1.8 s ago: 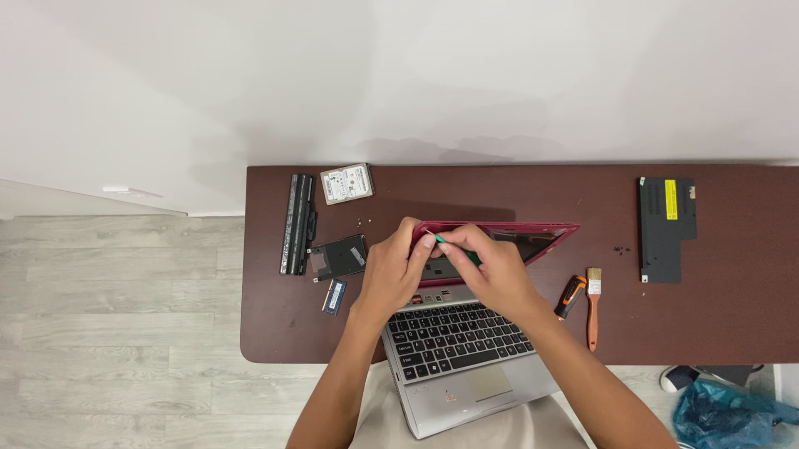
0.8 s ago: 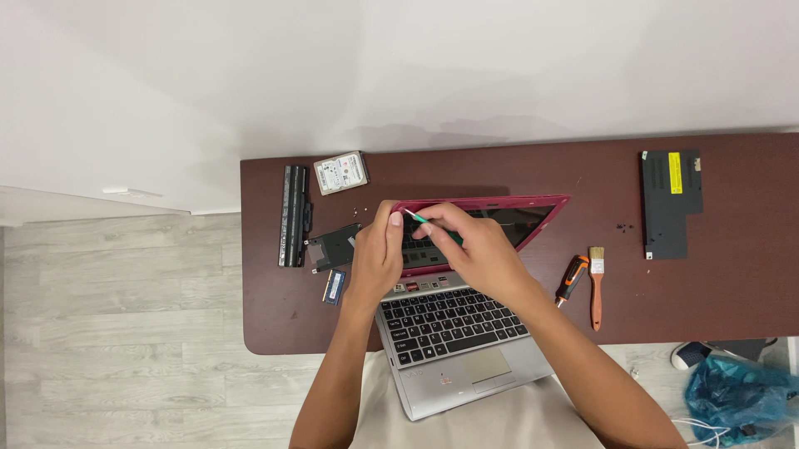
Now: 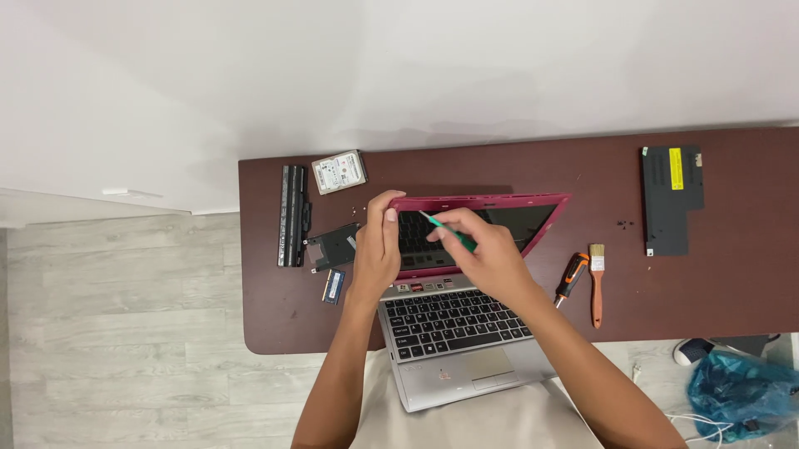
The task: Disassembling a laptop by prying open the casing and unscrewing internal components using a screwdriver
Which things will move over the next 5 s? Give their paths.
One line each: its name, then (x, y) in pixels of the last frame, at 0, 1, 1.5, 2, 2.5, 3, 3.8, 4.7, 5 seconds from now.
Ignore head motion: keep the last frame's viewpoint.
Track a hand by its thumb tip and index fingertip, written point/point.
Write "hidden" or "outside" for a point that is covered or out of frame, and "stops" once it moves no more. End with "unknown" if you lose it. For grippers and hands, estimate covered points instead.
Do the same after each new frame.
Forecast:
pink and silver laptop: (457, 297) (472, 275) (474, 273) (470, 272) (469, 270) (469, 271) (473, 269) (486, 271) (483, 266)
small green screwdriver: (451, 232) (468, 194) (465, 191) (459, 177) (458, 174) (461, 175) (493, 171) (576, 205) (574, 215)
left hand: (386, 210)/(407, 195) (388, 216)/(396, 191) (387, 212)/(390, 187) (385, 198)/(386, 175) (383, 199)/(385, 172) (384, 200)/(387, 174) (383, 199)/(398, 177) (564, 188)/(570, 178) (567, 181)/(563, 179)
right hand: (443, 233)/(433, 222) (454, 202)/(453, 195) (454, 197)/(451, 191) (448, 187)/(448, 183) (448, 185)/(447, 181) (451, 181)/(449, 177) (479, 174)/(474, 164) (565, 200)/(558, 195) (557, 211)/(554, 206)

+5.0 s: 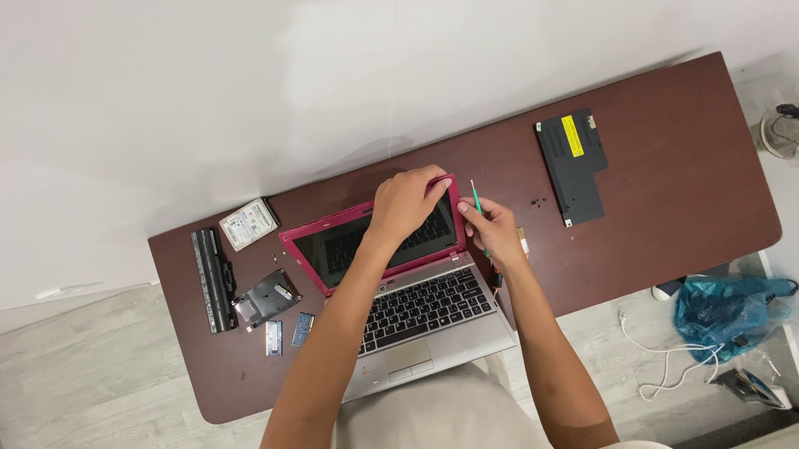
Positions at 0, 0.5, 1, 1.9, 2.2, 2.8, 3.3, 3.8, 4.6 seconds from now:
small green screwdriver: (478, 205) (472, 197) (462, 202) (462, 202) (463, 202) (472, 202) (460, 201) (460, 202) (484, 198)
left hand: (446, 181)/(447, 177) (443, 184)/(445, 178) (443, 186)/(449, 176) (442, 192)/(452, 181) (441, 193)/(450, 182) (457, 197)/(448, 186) (447, 189)/(445, 179) stops
right hand: (460, 206)/(459, 200) (475, 198)/(454, 203) (464, 200)/(447, 200) (463, 202)/(447, 203) (463, 207)/(453, 202) (472, 204)/(457, 206) (463, 203)/(448, 212) (463, 200)/(446, 209) (466, 195)/(463, 206)

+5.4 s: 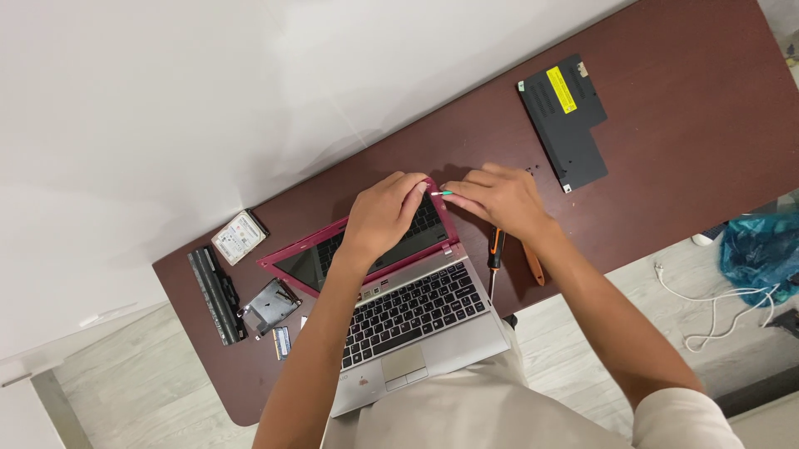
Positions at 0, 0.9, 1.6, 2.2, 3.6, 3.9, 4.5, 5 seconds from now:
pink and silver laptop: (390, 282) (389, 286) (383, 291) (380, 296) (360, 307) (354, 310) stops
small green screwdriver: (452, 195) (575, 187) (592, 195) (589, 194) (344, 287) (298, 272) (294, 263) (296, 264)
left hand: (422, 187)/(427, 181) (426, 187)/(427, 180) (419, 193)/(424, 179) (341, 214)/(348, 202) (260, 269)/(256, 255) (255, 272)/(254, 256) (258, 273)/(259, 259) (261, 274)/(260, 259)
right hand: (451, 194)/(444, 187) (554, 177)/(544, 183) (548, 193)/(548, 192) (551, 190)/(556, 193) (319, 299)/(323, 291) (289, 279)/(308, 279) (294, 267)/(299, 278) (301, 268)/(285, 271)

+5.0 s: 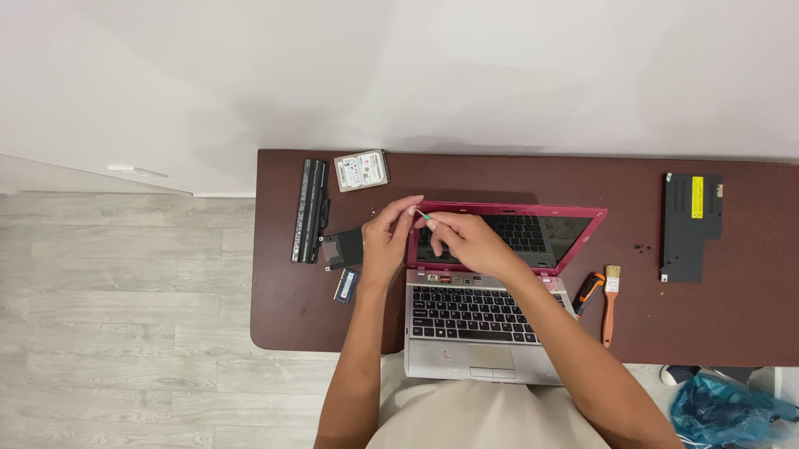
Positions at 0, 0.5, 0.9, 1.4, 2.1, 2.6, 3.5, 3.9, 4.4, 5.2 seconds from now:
pink and silver laptop: (487, 286) (488, 287) (489, 289) (507, 295) (493, 282) (488, 281) (474, 267) (468, 265) (466, 268) (472, 269)
small green screwdriver: (429, 218) (442, 224) (441, 212) (470, 225) (685, 275) (635, 306) (566, 328) (568, 277) (558, 274) (559, 268)
left hand: (411, 210)/(422, 196) (412, 208)/(422, 194) (414, 215)/(423, 195) (432, 217)/(438, 201) (425, 226)/(428, 220) (418, 229)/(421, 223) (409, 198)/(419, 200) (399, 206)/(409, 209) (395, 207)/(406, 211) (402, 205)/(417, 215)
right hand: (434, 224)/(413, 219) (438, 229)/(423, 231) (417, 220)/(414, 208) (444, 230)/(448, 222) (655, 276)/(658, 268) (600, 310)/(612, 316) (550, 329)/(550, 324) (575, 285)/(566, 274) (568, 282)/(556, 274) (568, 268)/(555, 270)

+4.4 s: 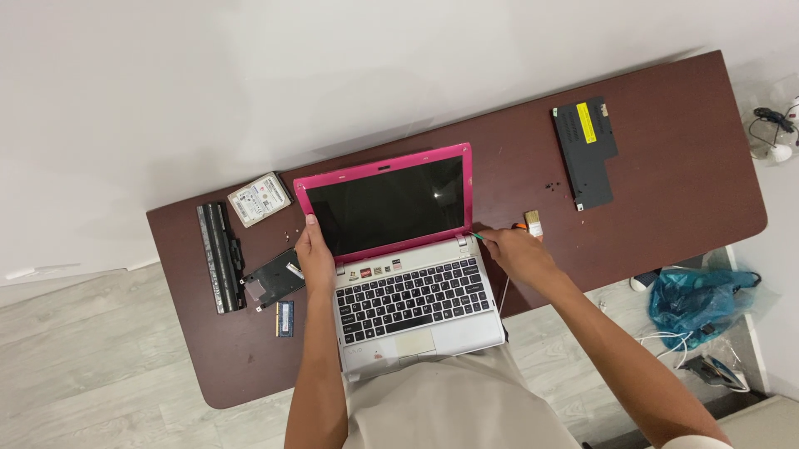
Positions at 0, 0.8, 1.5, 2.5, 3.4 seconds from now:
right hand: (492, 244)/(481, 238) (487, 230)/(479, 235) (497, 237)/(475, 230) (485, 237)/(472, 233) (491, 224)/(474, 229)

